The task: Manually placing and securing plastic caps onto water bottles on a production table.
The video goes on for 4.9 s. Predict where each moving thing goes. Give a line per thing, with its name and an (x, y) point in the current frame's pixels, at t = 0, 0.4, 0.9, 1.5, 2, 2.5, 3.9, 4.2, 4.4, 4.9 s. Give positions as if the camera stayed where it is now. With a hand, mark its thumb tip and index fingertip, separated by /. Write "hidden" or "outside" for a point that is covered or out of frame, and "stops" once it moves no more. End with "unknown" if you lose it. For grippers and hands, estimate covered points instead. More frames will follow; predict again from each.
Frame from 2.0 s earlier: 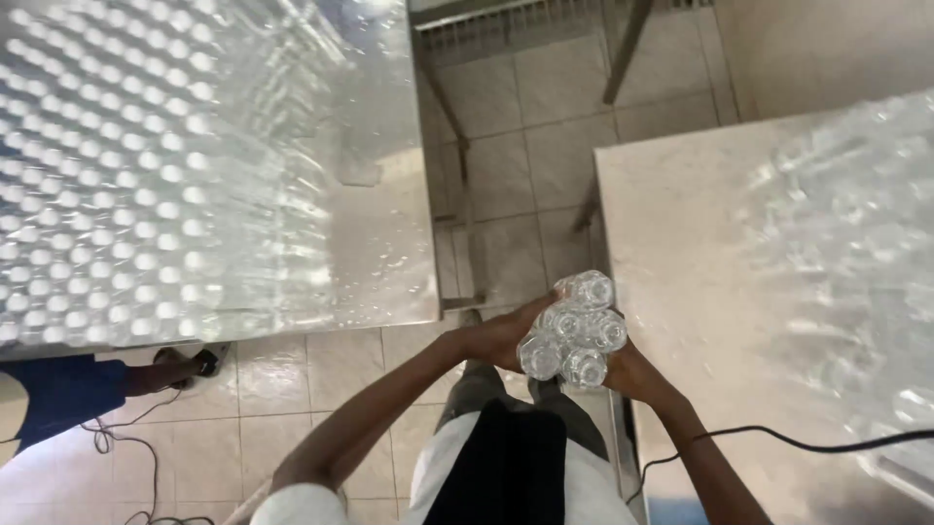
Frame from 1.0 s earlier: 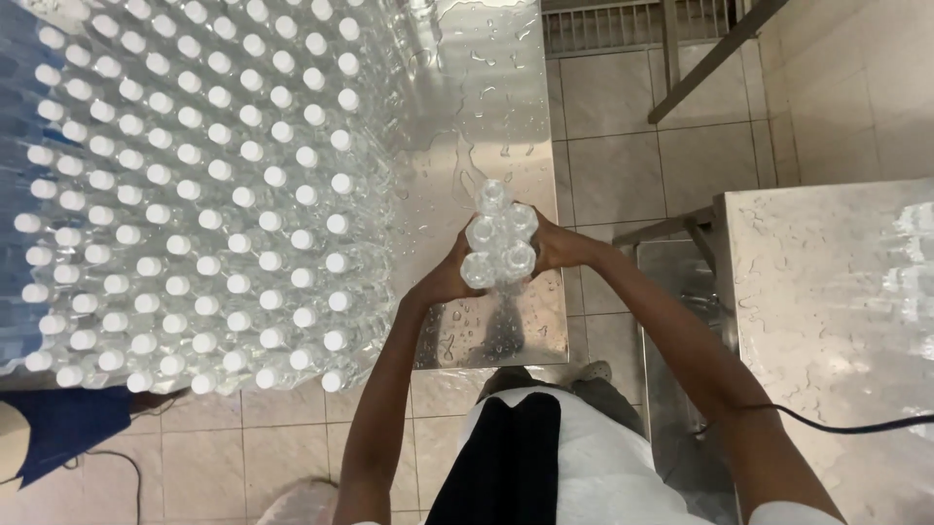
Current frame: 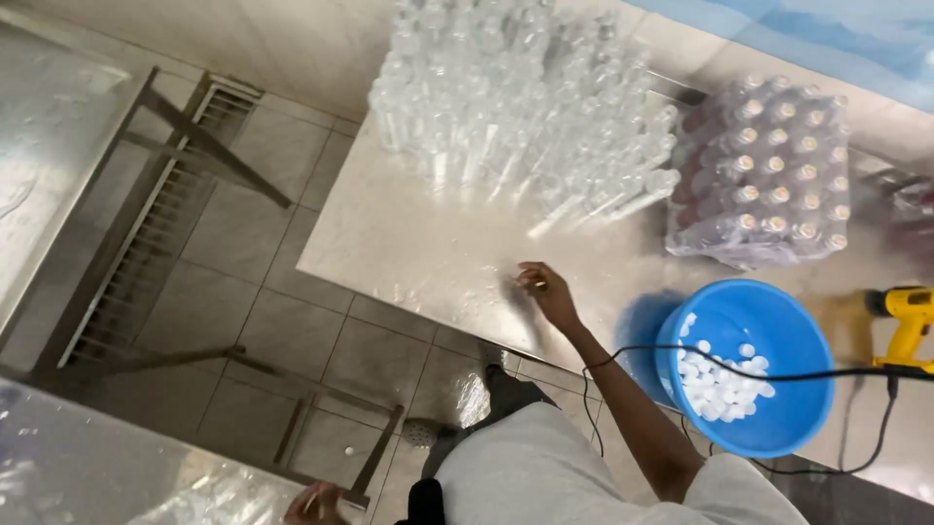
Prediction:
bunch of clear bottles: hidden hidden (590, 192) (595, 189) (590, 210) (486, 304) hidden hidden hidden outside
left hand: (339, 484)/(318, 483) (546, 266)/(518, 225) (580, 211)/(547, 157) (578, 222)/(553, 164) (577, 253)/(565, 186) (500, 334)/(442, 288) outside unknown
right hand: (520, 283)/(518, 263) (609, 219)/(661, 199) (594, 244)/(626, 190) (582, 237)/(618, 192) (579, 263)/(593, 219) (513, 343)/(495, 315) (379, 391)/(368, 359) (572, 189)/(627, 173) (573, 171)/(634, 160) (529, 210)/(556, 198)

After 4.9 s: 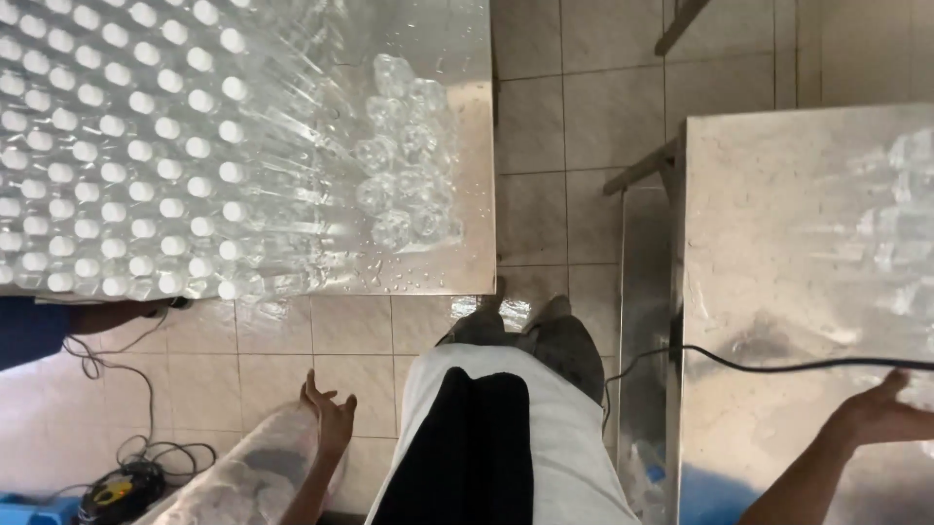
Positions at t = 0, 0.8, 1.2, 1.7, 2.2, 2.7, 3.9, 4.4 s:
left hand: (351, 396)/(311, 370) (402, 465)/(411, 465) (423, 422)/(419, 417) (374, 341)/(393, 338) (606, 366)/(620, 380) outside outside outside
right hand: (912, 363)/outside (461, 184)/(464, 136) (459, 179)/(472, 120) (660, 408)/(672, 400) outside outside outside outside

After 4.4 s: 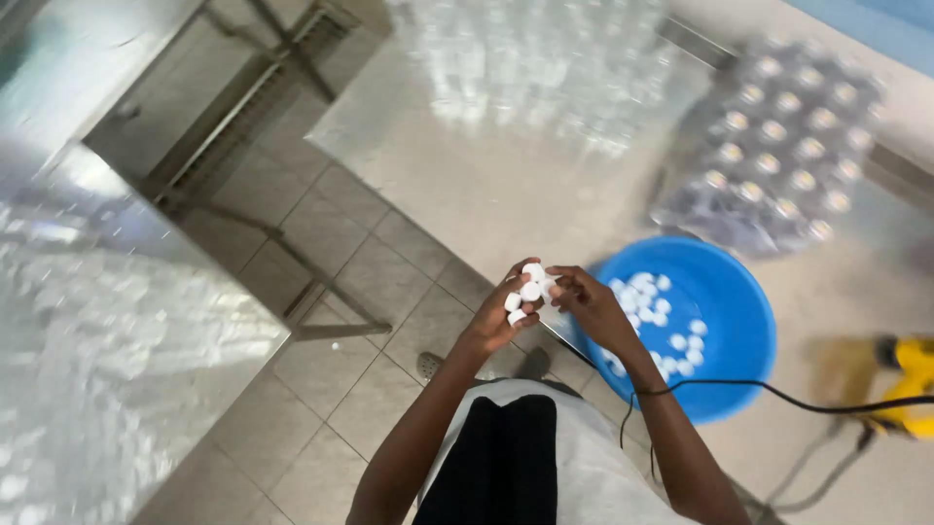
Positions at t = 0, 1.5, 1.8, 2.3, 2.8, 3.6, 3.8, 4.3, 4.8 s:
handful of white caps: (528, 292) (154, 397) (129, 383) (134, 375) (126, 392) (110, 395) (97, 390) (125, 403) (133, 406)
white bottle cap: hidden (144, 321) (117, 324) stops
left hand: (529, 276)/(539, 262) (129, 401)/(129, 390) (103, 384)/(107, 368) (108, 378)/(115, 361) (99, 395)/(105, 378) (79, 396)/(89, 380) (70, 389)/(74, 376) (93, 402)/(96, 387) (100, 404)/(107, 387)
right hand: (555, 290)/(551, 269) (122, 323)/(123, 330) (92, 322)/(94, 323) (74, 366)/(65, 355) (105, 285)/(90, 275) (83, 282)/(87, 271) (62, 358)/(56, 350) (81, 362)/(80, 362) (99, 354)/(107, 351)

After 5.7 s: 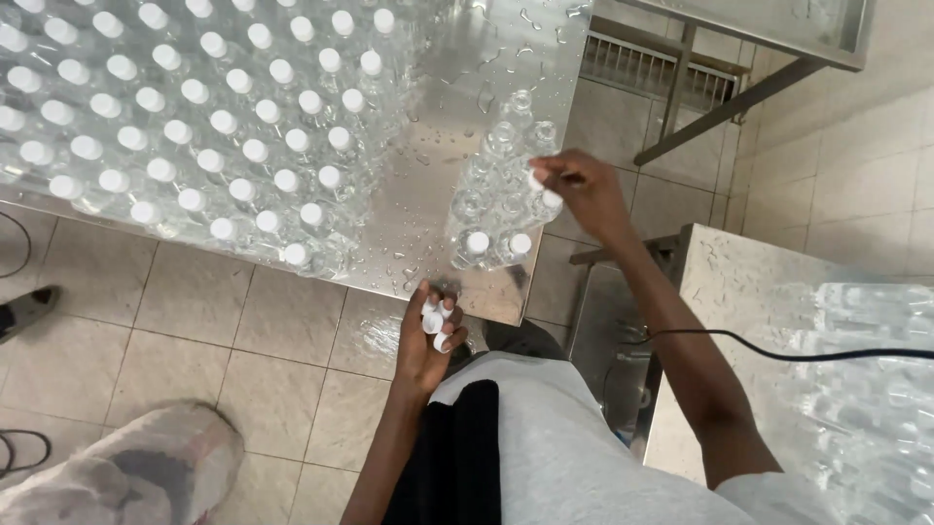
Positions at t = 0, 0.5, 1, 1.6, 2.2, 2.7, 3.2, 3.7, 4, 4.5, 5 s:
handful of white caps: (436, 321) (426, 324) (493, 277) (476, 299) (452, 299) (442, 250) (465, 203) (465, 209) (464, 213) (463, 221) hidden
left hand: (425, 282)/(438, 299) (396, 292)/(423, 304) (466, 235)/(522, 235) (473, 262)/(486, 252) (436, 280)/(451, 281) (453, 239)/(450, 231) (493, 195)/(468, 188) (476, 180)/(468, 186) (479, 179)/(471, 188) (465, 200)/(463, 168) (484, 205)/(486, 177)
right hand: (532, 176)/(537, 164) (545, 120)/(540, 120) (547, 132)/(545, 110) (522, 222)/(510, 205) (519, 231)/(510, 203) (509, 209)/(504, 202) (504, 207)/(500, 198) (505, 204)/(503, 196) (505, 205)/(499, 199) (493, 203)/(477, 177) (522, 203)/(511, 178)

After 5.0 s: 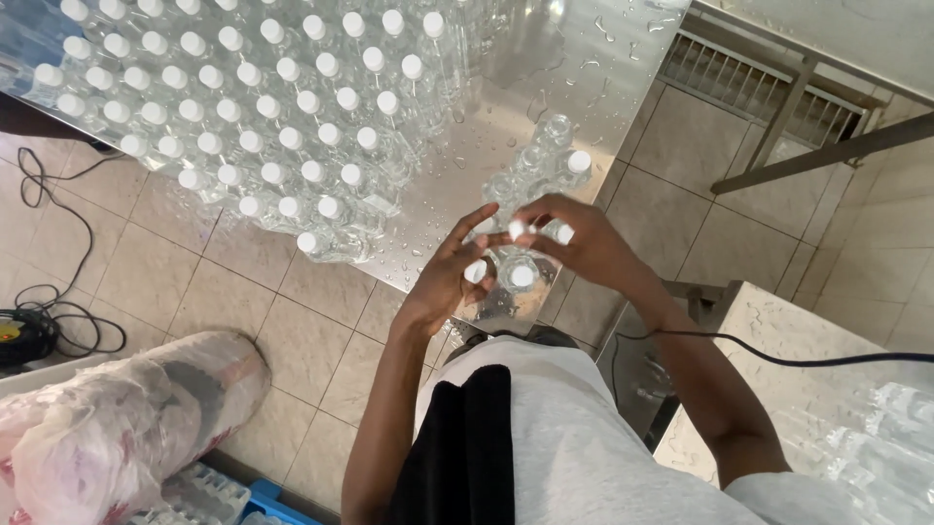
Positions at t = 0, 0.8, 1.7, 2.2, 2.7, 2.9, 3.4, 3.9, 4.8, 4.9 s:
few white caps: hidden hidden hidden hidden outside outside (550, 343) (558, 145) hidden hidden
left hand: (483, 240)/(496, 209) (516, 184)/(511, 161) unknown
right hand: (519, 247)/(517, 218) (539, 186)/(536, 180) outside outside outside outside (533, 348)/(554, 329) (542, 157)/(552, 123) (542, 105)/(537, 110) (541, 112)/(535, 107)

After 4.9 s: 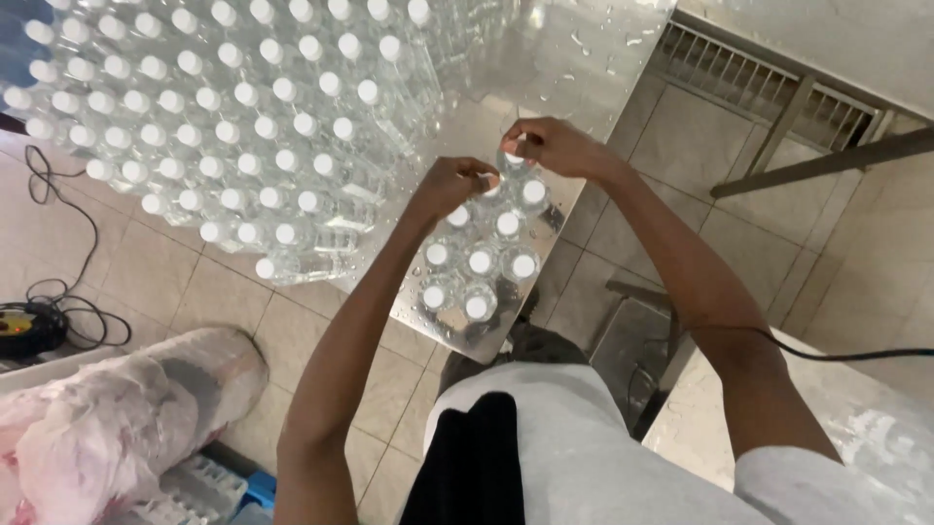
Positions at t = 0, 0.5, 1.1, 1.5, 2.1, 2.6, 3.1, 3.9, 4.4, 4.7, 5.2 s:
clear water bottle: (436, 300) (436, 300) (442, 298) (400, 299) (384, 303) (374, 295) (349, 352) (389, 266) (526, 36) hidden hidden
clear water bottle: (439, 258) (439, 258) (439, 258) (439, 258) (439, 258) (439, 258) (439, 258) (439, 258) (439, 258) (450, 258) (396, 251)
left hand: (498, 183)/(495, 173) (498, 189)/(499, 179) (465, 315)/(430, 270) (413, 307)/(410, 276) (387, 293)/(416, 281) (379, 299)/(398, 272) (362, 369)/(395, 338) (403, 300)/(366, 241) (389, 264)/(396, 220) (461, 270)/(443, 223) (422, 255)/(396, 233)
right hand: (506, 149)/(502, 142) (506, 150)/(503, 147) (579, 247)/(582, 231) (566, 296)/(568, 281) (540, 312)/(543, 297) (414, 281)/(404, 255) (386, 300)/(429, 296) (418, 216)/(434, 237) outside unknown

